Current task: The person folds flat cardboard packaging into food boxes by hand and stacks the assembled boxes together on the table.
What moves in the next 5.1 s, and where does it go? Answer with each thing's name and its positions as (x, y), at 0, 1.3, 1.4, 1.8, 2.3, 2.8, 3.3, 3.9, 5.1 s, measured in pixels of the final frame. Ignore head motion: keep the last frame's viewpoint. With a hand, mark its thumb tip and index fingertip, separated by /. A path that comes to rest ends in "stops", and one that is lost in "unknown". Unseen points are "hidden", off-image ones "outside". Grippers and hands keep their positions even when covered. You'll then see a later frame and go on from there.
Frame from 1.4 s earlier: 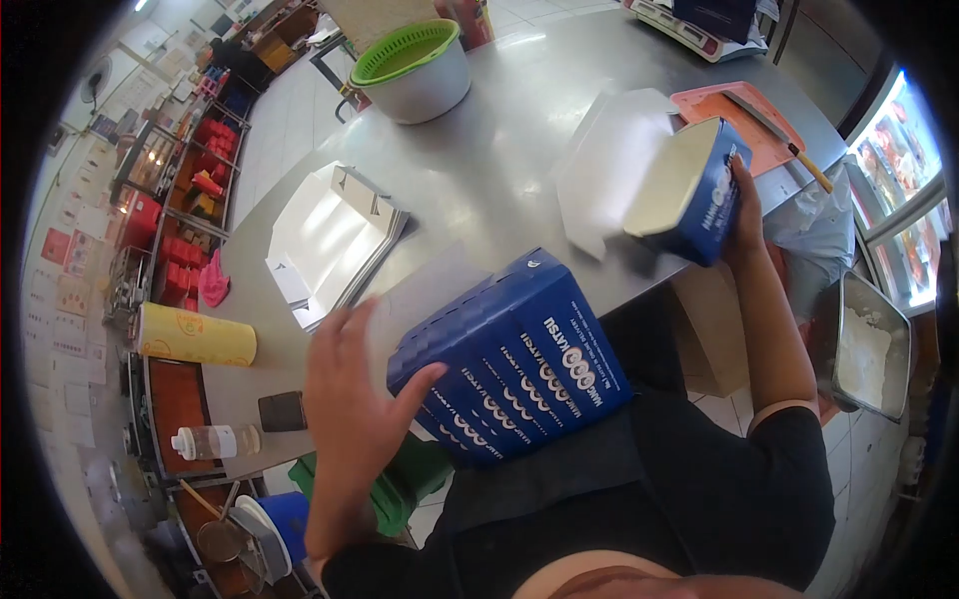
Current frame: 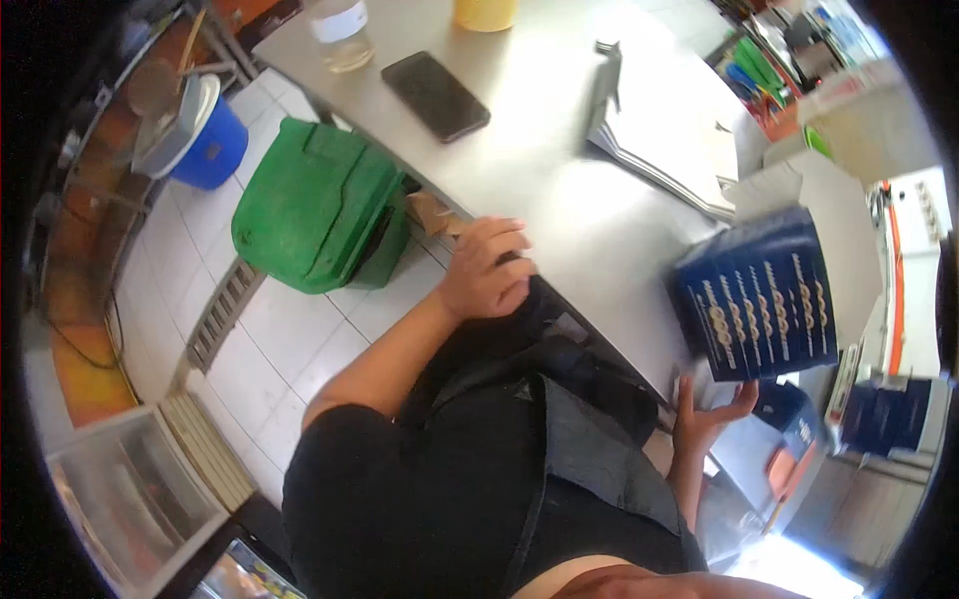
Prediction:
few nested blue food boxes with orange lids: hidden (445, 222) (434, 232) (383, 347) (584, 91) (695, 270) (614, 478) (807, 430) (816, 334)
left hand: (520, 274)/(528, 267) (434, 211)/(427, 210) (418, 222)/(412, 217) (356, 302)/(355, 274) (361, 58)/(516, 17) (693, 173)/(735, 208) (775, 309)/(782, 314) (767, 408)/(785, 307) (783, 379)/(788, 295)
right hand: (685, 377)/(759, 377) (698, 377)/(745, 365) (698, 379)/(746, 368) (712, 409)/(745, 406) (766, 402)/(772, 305) (775, 432)/(857, 387) (716, 566)/(753, 500) (855, 463)/(856, 441) (788, 445)/(790, 434)

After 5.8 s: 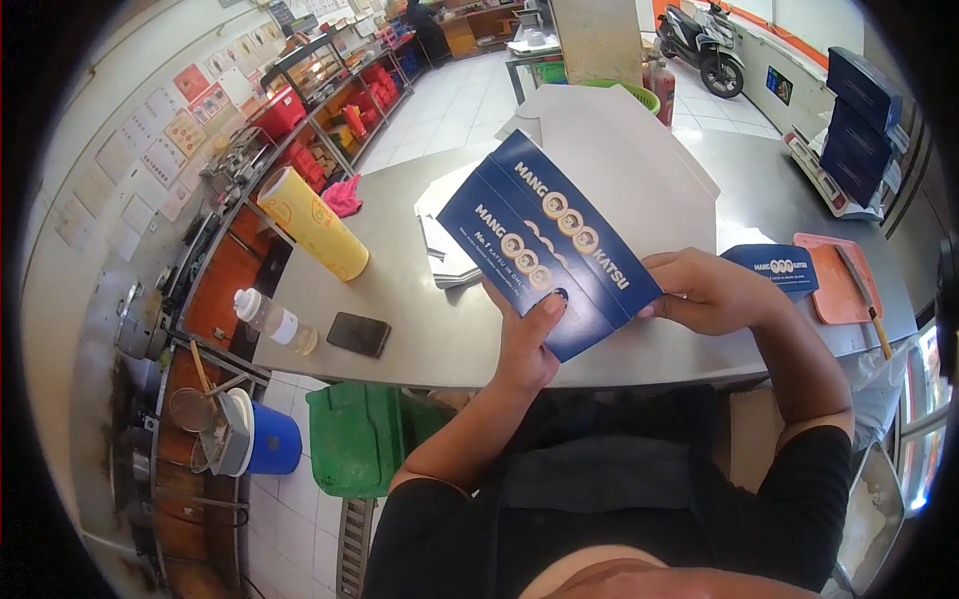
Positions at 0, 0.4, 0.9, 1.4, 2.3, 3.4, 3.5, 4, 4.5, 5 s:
tall stack of nested blue food boxes: (626, 229) (626, 229) (626, 229) (626, 227) (628, 299) (618, 307) (620, 311) (622, 311) (632, 310) (633, 287)
few nested blue food boxes with orange lids: (551, 247) (564, 241) (668, 149) (833, 155) (604, 166) (608, 216) (602, 221) (587, 230) (593, 239) (620, 226)
left hand: (543, 292)/(540, 248) (580, 296)/(519, 238) (631, 265)/(566, 137) (628, 178)/(603, 168) (600, 298)/(592, 263) (615, 294)/(606, 281) (620, 295)/(611, 281) (621, 290)/(608, 281) (622, 298)/(610, 290) (613, 292)/(590, 255)
right hand: (644, 311)/(626, 306) (664, 310)/(637, 264) (731, 220)/(731, 166) (867, 254)/(883, 195) (694, 184)/(668, 139) (666, 188)/(651, 150) (636, 205)/(611, 148) (610, 248)/(591, 202) (614, 259)/(608, 223) (637, 173)/(627, 135)

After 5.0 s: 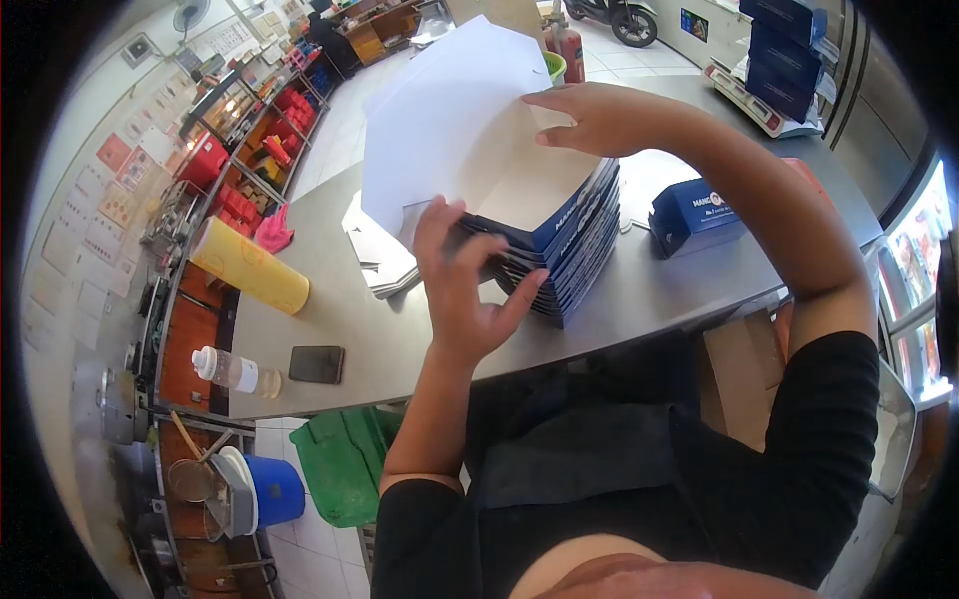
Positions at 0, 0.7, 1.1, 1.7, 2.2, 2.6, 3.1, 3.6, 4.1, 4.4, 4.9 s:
tall stack of nested blue food boxes: (557, 255) (566, 249) (568, 242) (582, 244) (596, 260) (595, 273) (563, 270) (588, 350) stops
few nested blue food boxes with orange lids: (532, 195) (550, 197) (556, 188) hidden hidden hidden hidden hidden hidden hidden hidden
blue food box with open lid: (694, 216) (694, 216) (698, 218) (652, 25) (539, 165) (531, 173) (554, 107) (463, 142) (446, 132) (453, 139) (443, 109)
blue food box with open lid: hidden hidden hidden hidden hidden hidden hidden (420, 95) (399, 62) (420, 64) (478, 69)
left hand: (537, 264)/(501, 233) (543, 256)/(507, 211) (540, 258)/(511, 208) (586, 283)/(540, 211) (604, 284)/(579, 224) (581, 260)/(572, 224) (595, 260)/(514, 190) (400, 214)/(241, 144) (546, 225)/(486, 123) (556, 259)/(490, 140) (353, 245)/(470, 123)
right hand: (541, 135)/(525, 100) (562, 112)/(547, 104) (646, 189)/(671, 182) (682, 19)/outside (547, 163)/(534, 111) (557, 181)/(552, 145) (578, 114)/(566, 60) (626, 168)/(597, 159) (600, 162)/(606, 175) (623, 181)/(627, 195) (648, 217)/(592, 226)

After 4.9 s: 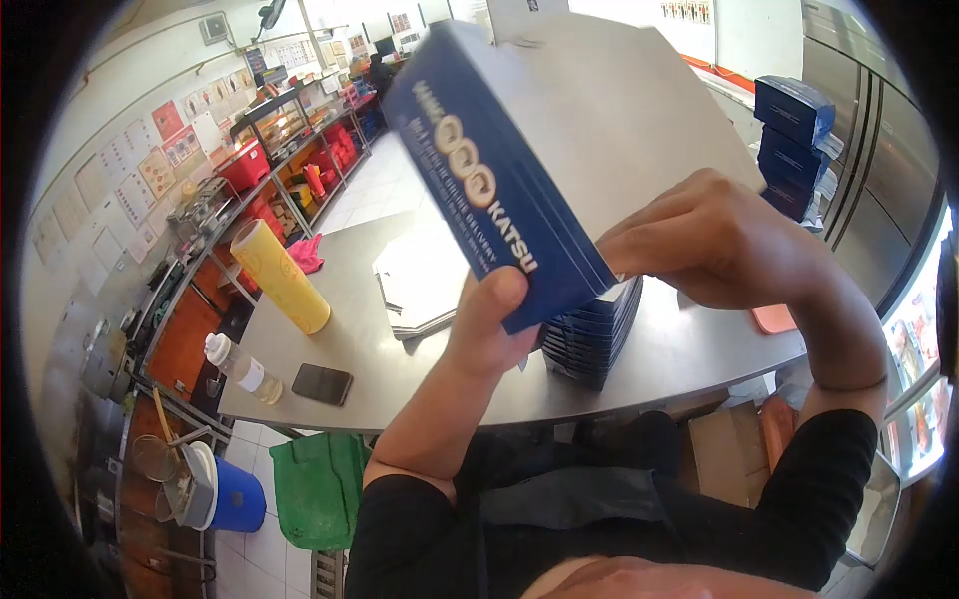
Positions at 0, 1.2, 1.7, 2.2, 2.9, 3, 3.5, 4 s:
blue food box with open lid: (502, 187) (495, 208) (516, 226) (514, 204) (510, 252) (505, 259) (550, 268) (576, 290)
blue food box with open lid: (547, 172) (539, 187) (537, 159) (552, 107) (555, 162) (558, 177) (581, 180) (617, 196)
left hand: (442, 263)/(531, 204) (480, 280)/(533, 216) (604, 326)/(582, 252) (593, 306)/(547, 216) (597, 336)/(580, 267) (592, 333)/(578, 271) (584, 348)/(505, 207) (596, 333)/(527, 238)
right hand: (633, 277)/(598, 277) (650, 267)/(637, 271) (642, 227)/(588, 220) (646, 255)/(635, 259) (641, 294)/(608, 286) (640, 302)/(604, 291) (597, 205)/(558, 231) (655, 257)/(593, 259)

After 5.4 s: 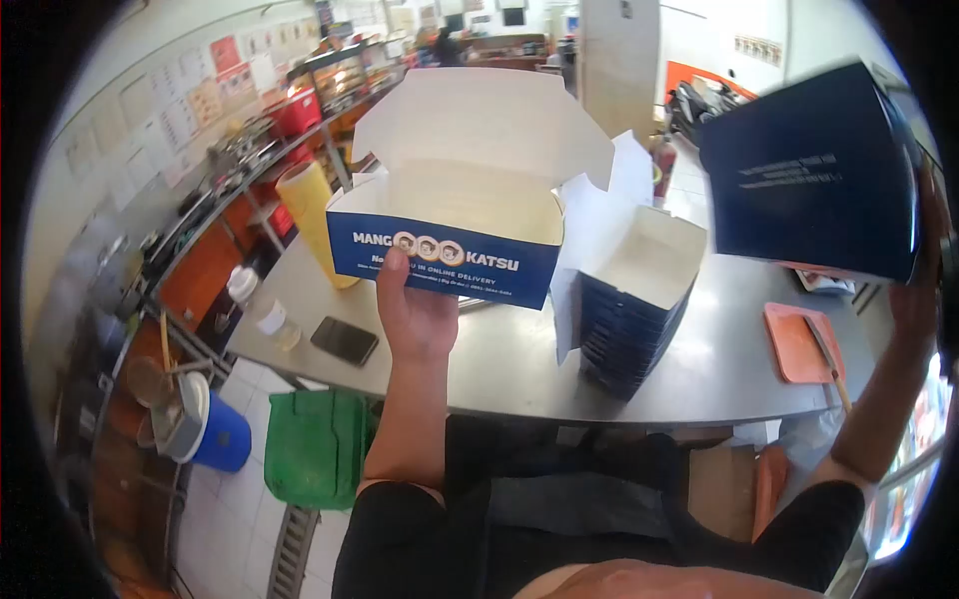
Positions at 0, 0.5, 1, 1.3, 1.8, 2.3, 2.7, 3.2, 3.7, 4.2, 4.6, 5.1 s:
tall stack of nested blue food boxes: (632, 317) (632, 317) (632, 317) (632, 317) (632, 317) (632, 317) (632, 317) (632, 317) (632, 317) (566, 290) (582, 286) (601, 356)
blue food box with open lid: (450, 240) (438, 277) (552, 281) (577, 270) (591, 277) (577, 264) (544, 238) (559, 240) (601, 270) (709, 238) (728, 228) (661, 248)
blue food box with open lid: (809, 172) (708, 323) (697, 334) stops
left hand: (380, 257)/(395, 215) (395, 310)/(352, 264) (584, 321)/(518, 265) (595, 319)/(583, 280) (595, 329)/(613, 288) (600, 304)/(589, 272) (466, 227)/(498, 206) (479, 245)/(459, 193) (627, 336)/(602, 221) (505, 237)/(505, 256) (530, 221)/(524, 245) (648, 311)/(632, 314)
right hand: (901, 184)/(907, 135) (712, 331)/(718, 326) (662, 269)/(641, 197) (623, 258)/(600, 211) (629, 249)/(634, 255) (601, 295)/(600, 234) (615, 295)/(630, 192) (651, 291)/(662, 195) (611, 297)/(608, 258) (748, 194)/(728, 195) (787, 170)/(768, 167) (678, 283)/(676, 216)

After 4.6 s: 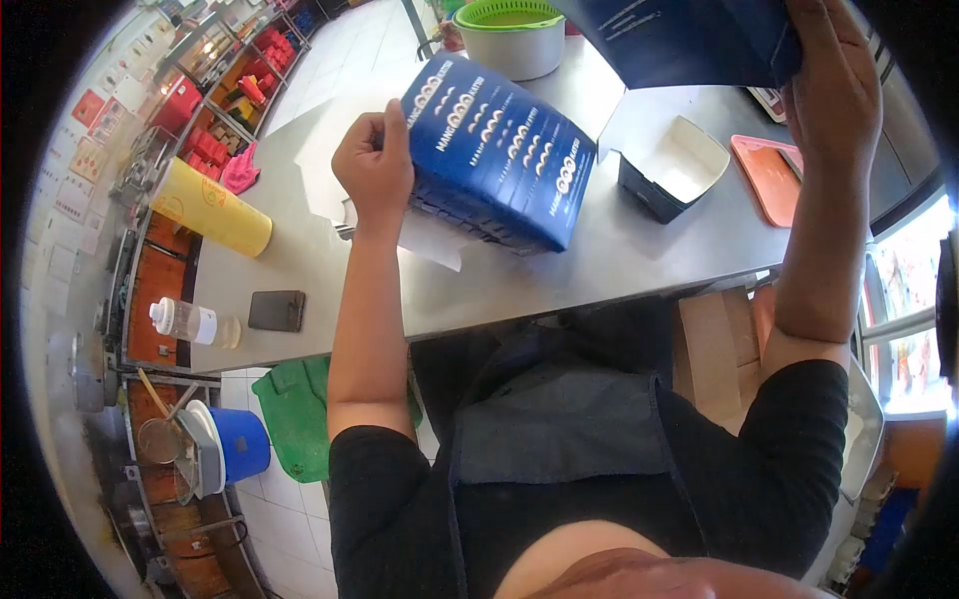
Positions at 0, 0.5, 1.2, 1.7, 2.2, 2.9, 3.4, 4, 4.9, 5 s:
tall stack of nested blue food boxes: (494, 157) (535, 251) (558, 245) (549, 257) (539, 240) (546, 214) (562, 197) (548, 185) (557, 156) (557, 156)
blue food box with open lid: (689, 37) (569, 78) (464, 140) (446, 143) (454, 135) (523, 117) (538, 117) (514, 106) (537, 85) (537, 86)
left hand: (396, 103)/(401, 134) (586, 177)/(563, 186) (534, 227)/(529, 201) (529, 221)/(531, 203) (520, 207)/(495, 192) (526, 202)/(511, 150) (543, 206)/(538, 149) (520, 199)/(519, 140) (504, 140)/(490, 138) (500, 130)/(489, 132)

